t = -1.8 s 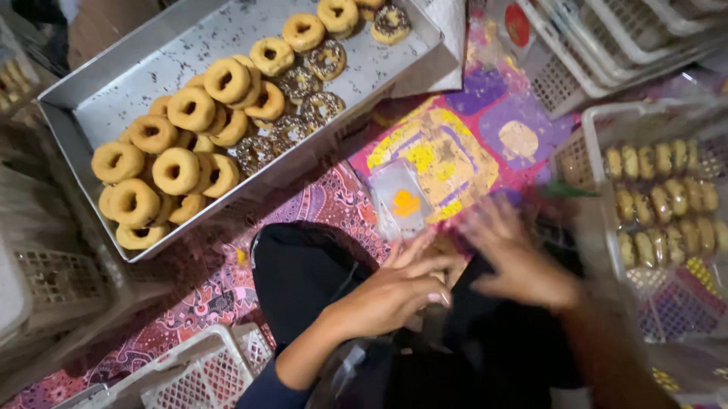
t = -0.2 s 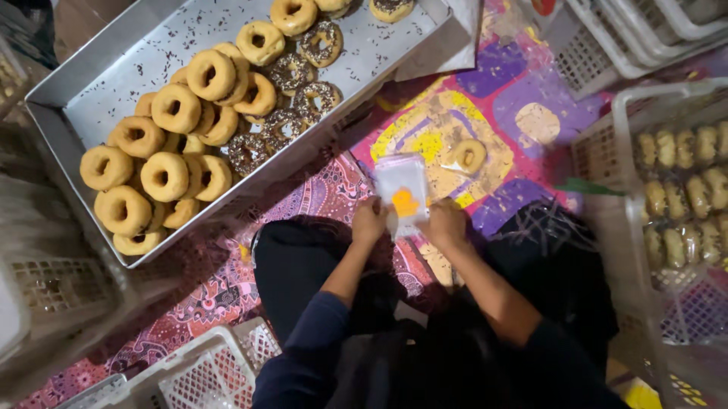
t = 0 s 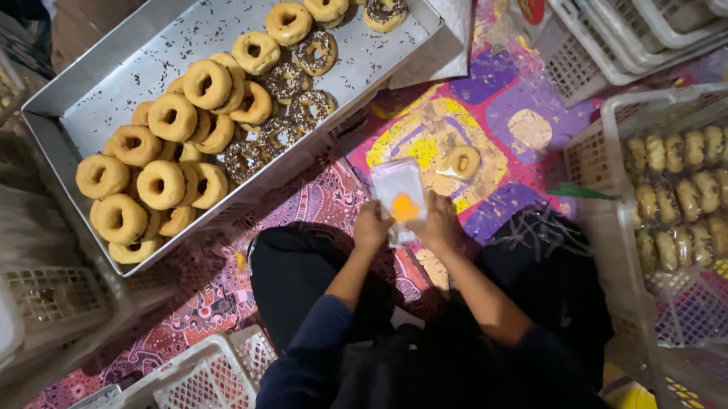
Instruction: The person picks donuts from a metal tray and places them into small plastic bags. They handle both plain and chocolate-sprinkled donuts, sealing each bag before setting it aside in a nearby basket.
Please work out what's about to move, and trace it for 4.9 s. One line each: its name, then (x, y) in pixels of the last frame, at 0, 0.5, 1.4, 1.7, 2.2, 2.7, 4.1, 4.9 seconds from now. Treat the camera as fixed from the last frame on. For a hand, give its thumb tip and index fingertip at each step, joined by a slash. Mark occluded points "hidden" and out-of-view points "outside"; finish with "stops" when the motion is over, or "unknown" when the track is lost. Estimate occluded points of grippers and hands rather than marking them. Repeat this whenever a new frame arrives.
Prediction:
chocolate-sprinkled donut: (312, 110) (312, 110) (312, 110) (311, 106) (404, 230) (403, 214) (406, 333) (345, 295)
clear plastic bag with orange logo: hidden hidden (325, 196) (321, 193) (387, 197) (408, 214) (408, 322) (346, 292)
left hand: (393, 220)/(380, 201) (404, 223)/(390, 180) (310, 194)/(327, 182) (301, 185)/(328, 171) (349, 182)/(381, 174) (409, 221)/(423, 212) (404, 301)/(409, 295) (316, 280)/(325, 278)
right hand: (408, 224)/(431, 191) (402, 197)/(396, 186) (330, 81)/(336, 89) (326, 87)/(330, 97) (425, 219)/(403, 208) (427, 247)/(456, 208) (428, 309)/(425, 291) (352, 265)/(345, 266)

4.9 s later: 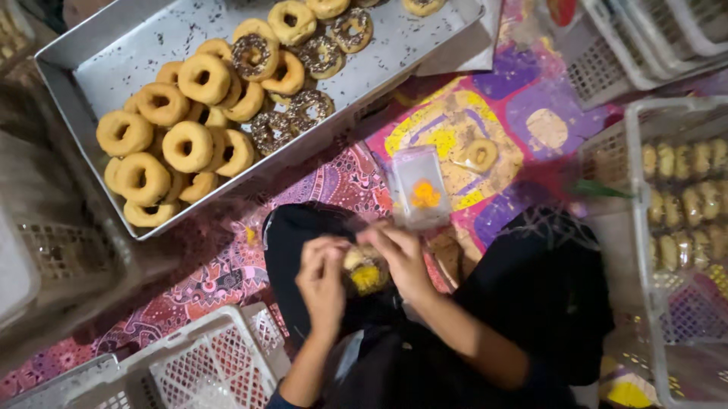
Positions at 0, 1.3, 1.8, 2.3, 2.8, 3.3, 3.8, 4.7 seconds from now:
chocolate-sprinkled donut: (365, 270) (484, 152) stops
clear plastic bag with orange logo: (365, 268) (484, 152) stops
chocolate-sprinkled donut: (351, 30) (351, 30) (351, 30) (393, 60) (415, 200) (439, 207) (464, 284) (409, 308)
clear plastic bag with orange logo: hidden hidden (329, 191) (341, 168) (395, 192) (439, 207) (464, 283) (409, 306)
left hand: (337, 254)/(345, 253) (412, 201)/(396, 162) (309, 180)/(326, 171) (310, 161)/(336, 147) (386, 182)/(396, 170) (425, 213)/(411, 186) (446, 273)/(457, 265) (380, 265)/(410, 255)
right hand: (373, 241)/(364, 242) (408, 182)/(401, 180) (360, 132)/(364, 125) (397, 90)/(438, 20) (422, 231)/(473, 161) (473, 228)/(471, 200) (490, 256)/(495, 245) (402, 292)/(399, 284)

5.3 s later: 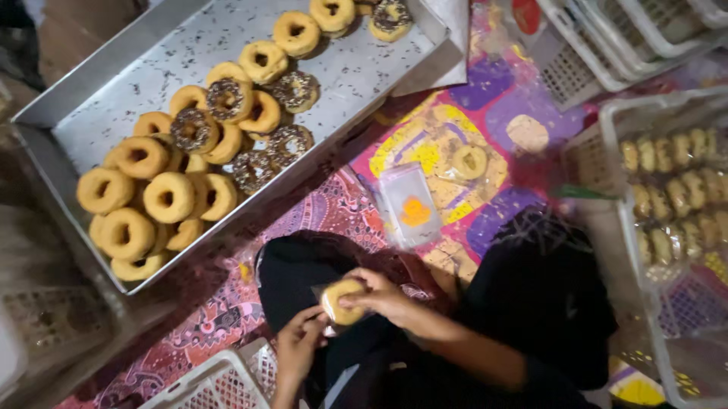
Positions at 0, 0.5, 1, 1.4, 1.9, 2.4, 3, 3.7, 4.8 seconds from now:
chocolate-sprinkled donut: (344, 301) (465, 168) (624, 218) (673, 285) hidden hidden hidden hidden hidden
clear plastic bag with orange logo: (341, 302) (462, 170) (623, 218) (672, 285) hidden hidden hidden hidden hidden
chocolate-sprinkled donut: (296, 91) (296, 91) (296, 91) (296, 91) (296, 91) (296, 91) (296, 91) (393, 211) (427, 304)
clear plastic bag with orange logo: hidden hidden hidden hidden hidden hidden (297, 205) (370, 205) (430, 303)
left hand: (322, 318)/(322, 307) (336, 295)/(336, 278) (328, 286)/(327, 272) (348, 279)/(347, 263) (377, 242)/(378, 235) (397, 236)/(378, 196) (284, 201)/(303, 192) (344, 204)/(362, 187) (413, 303)/(434, 298)
right hand: (346, 298)/(346, 280) (457, 167)/(465, 166) (617, 226)/(634, 196) (659, 295)/(694, 253) (653, 250)/(662, 238) (385, 207)/(385, 204) (303, 121)/(311, 89) (398, 236)/(427, 174) (490, 252)/(486, 236)

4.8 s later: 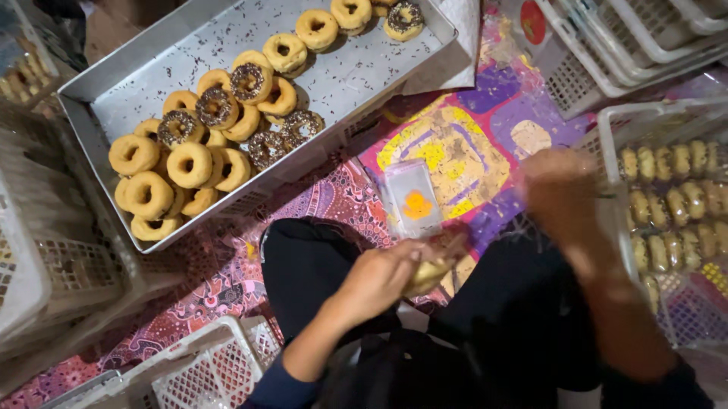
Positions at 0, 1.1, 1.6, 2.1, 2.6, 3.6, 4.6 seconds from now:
chocolate-sprinkled donut: (425, 275) (347, 257) (464, 170) stops
clear plastic bag with orange logo: (428, 270) (347, 258) (464, 170) stops
chocolate-sprinkled donut: (301, 128) (301, 128) (301, 128) (301, 128) (307, 147) (430, 248) (446, 251)
clear plastic bag with orange logo: hidden hidden hidden (358, 185) (321, 204) (397, 214) (428, 220)
left hand: (412, 271)/(432, 269) (329, 284)/(328, 266) (409, 225)/(391, 181) (340, 192)/(363, 191) (307, 201)/(326, 193) (398, 213)/(361, 177) (426, 239)/(431, 221)
right hand: (489, 235)/(486, 220) (358, 257)/(362, 241) (407, 200)/(399, 192) (367, 224)/(357, 202) (295, 127)/(314, 140) (456, 243)/(447, 225) (473, 250)/(456, 225)

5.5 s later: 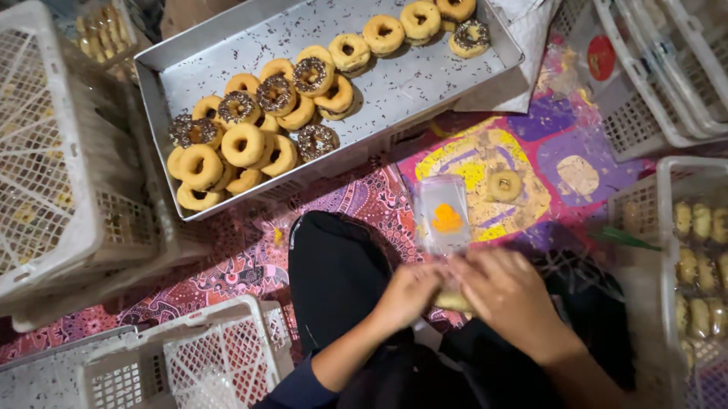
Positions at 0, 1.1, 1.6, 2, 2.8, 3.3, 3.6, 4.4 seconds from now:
chocolate-sprinkled donut: (453, 300) (337, 273) (516, 186) stops
clear plastic bag with orange logo: (450, 295) (337, 275) (515, 187) stops
chocolate-sprinkled donut: (313, 75) (313, 75) (313, 75) (313, 75) (323, 79) (448, 217) (471, 225) (485, 299)
clear plastic bag with orange logo: hidden hidden hidden hidden (361, 194) (433, 207) (468, 222) (485, 299)
left hand: (445, 272)/(457, 276) (318, 292)/(318, 286) (444, 222)/(434, 196) (440, 229)/(425, 189) (350, 188)/(365, 182) (432, 199)/(439, 194) (459, 214)/(453, 209) (464, 314)/(475, 314)
right hand: (464, 291)/(459, 271) (353, 269)/(358, 268) (528, 185)/(540, 174) (430, 206)/(433, 204) (323, 101)/(331, 36) (454, 235)/(502, 193) (494, 247)/(516, 225) (521, 307)/(522, 248)

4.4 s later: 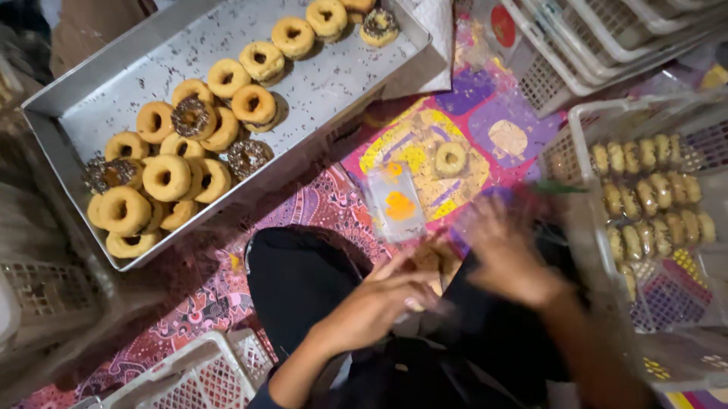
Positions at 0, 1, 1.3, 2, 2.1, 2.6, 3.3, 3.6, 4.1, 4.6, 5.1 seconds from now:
chocolate-sprinkled donut: (425, 273) (403, 193) (456, 139) outside (700, 271) hidden hidden hidden hidden hidden hidden
clear plastic bag with orange logo: (425, 273) (401, 196) (453, 143) outside (699, 272) hidden hidden hidden hidden hidden hidden
golden donut with sprinkled underside: (254, 105) (254, 105) (254, 105) (254, 105) (254, 105) (254, 105) (254, 105) (254, 105) (350, 150) (382, 216) (409, 255)
clear plastic bag with orange logo: (392, 174) (392, 174) (402, 158) (405, 161) (402, 175) (440, 209) (347, 221) (286, 215) (309, 197) (370, 206) (407, 244)
left hand: (408, 293)/(419, 289) (369, 244)/(360, 221) (408, 134)/(405, 127) (398, 144)/(399, 141) (405, 149)/(409, 151) (439, 167)/(463, 181) (321, 203)/(310, 185) (251, 202)/(273, 190) (266, 187)/(289, 175) (368, 200)/(360, 180) (387, 228)/(388, 215)
right hand: (467, 269)/(455, 213) (409, 197)/(411, 185) (448, 142)/(454, 131) (702, 271)/outside (684, 280)/outside (628, 222)/(635, 205) (356, 230)/(353, 218) (276, 187)/(274, 176) (344, 145)/(341, 124) (400, 227)/(393, 203) (416, 219)/(412, 210)

